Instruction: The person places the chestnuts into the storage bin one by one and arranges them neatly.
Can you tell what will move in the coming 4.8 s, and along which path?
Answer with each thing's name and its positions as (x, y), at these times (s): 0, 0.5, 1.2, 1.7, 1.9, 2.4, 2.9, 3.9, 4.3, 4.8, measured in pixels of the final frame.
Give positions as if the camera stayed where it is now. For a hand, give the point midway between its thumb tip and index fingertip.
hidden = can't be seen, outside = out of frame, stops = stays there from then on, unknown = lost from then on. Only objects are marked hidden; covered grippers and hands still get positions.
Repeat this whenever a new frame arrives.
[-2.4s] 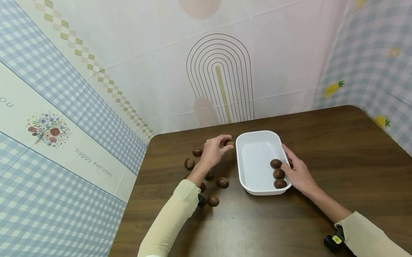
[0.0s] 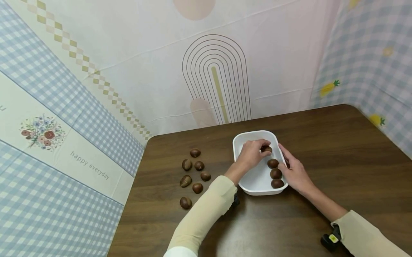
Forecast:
brown chestnut: (185, 203) (185, 203) (185, 203) (185, 203) (185, 203) (185, 203) (185, 203) (180, 210) (179, 211) (178, 213)
left hand: (272, 148) (274, 150) (273, 147) (266, 145) (260, 144) (241, 139) (220, 138) (201, 145) (200, 146) (199, 148)

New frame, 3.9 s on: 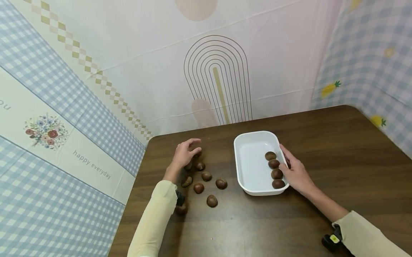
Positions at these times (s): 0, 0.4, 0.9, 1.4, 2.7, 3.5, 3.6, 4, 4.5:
brown chestnut: (197, 153) (197, 153) (196, 152) (196, 152) (199, 148) (215, 138) (219, 137) (231, 135) (246, 137)
left hand: (202, 145) (201, 146) (201, 148) (200, 150) (203, 145) (220, 137) (223, 137) (236, 135) (250, 136)

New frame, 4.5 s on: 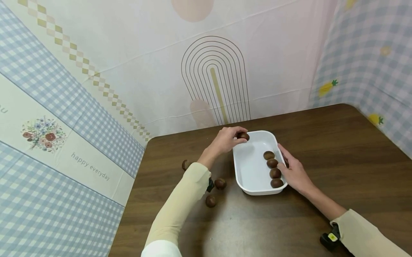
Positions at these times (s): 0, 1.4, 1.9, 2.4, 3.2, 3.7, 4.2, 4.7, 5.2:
brown chestnut: (244, 136) (262, 143) (265, 147) stops
left hand: (248, 136) (266, 142) (269, 145) (270, 145) (253, 134) (229, 137) (207, 150) (190, 173) (184, 195)

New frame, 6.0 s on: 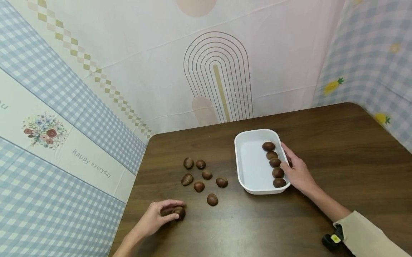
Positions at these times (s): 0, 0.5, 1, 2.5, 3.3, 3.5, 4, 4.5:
brown chestnut: (179, 212) (183, 207) (189, 204) (224, 165) (254, 164) (260, 168) (266, 173) (267, 177)
left hand: (183, 209) (187, 204) (192, 200) (228, 164) (259, 162) (265, 166) (273, 173) (275, 176)

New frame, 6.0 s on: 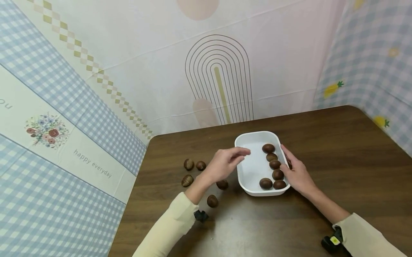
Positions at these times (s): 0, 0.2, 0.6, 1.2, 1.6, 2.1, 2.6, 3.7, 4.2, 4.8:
brown chestnut: (212, 201) (212, 201) (212, 201) (212, 201) (212, 201) (212, 201) (213, 201) (214, 203) (216, 194) (224, 165)
left hand: (249, 156) (235, 152) (213, 156) (210, 186) (213, 196) (215, 200) (215, 200) (216, 202) (217, 194) (227, 166)

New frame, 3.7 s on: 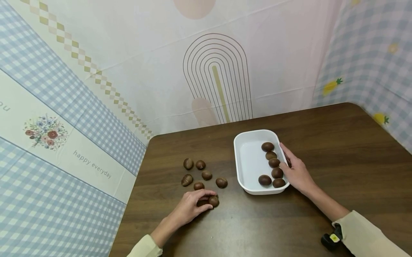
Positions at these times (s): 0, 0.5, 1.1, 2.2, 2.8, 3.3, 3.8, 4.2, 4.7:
brown chestnut: (214, 201) (215, 193) (223, 164) (252, 156) (262, 166) (263, 171) (267, 177) stops
left hand: (216, 200) (217, 193) (226, 164) (256, 156) (266, 165) (267, 170) (271, 175) (271, 173) (255, 154)

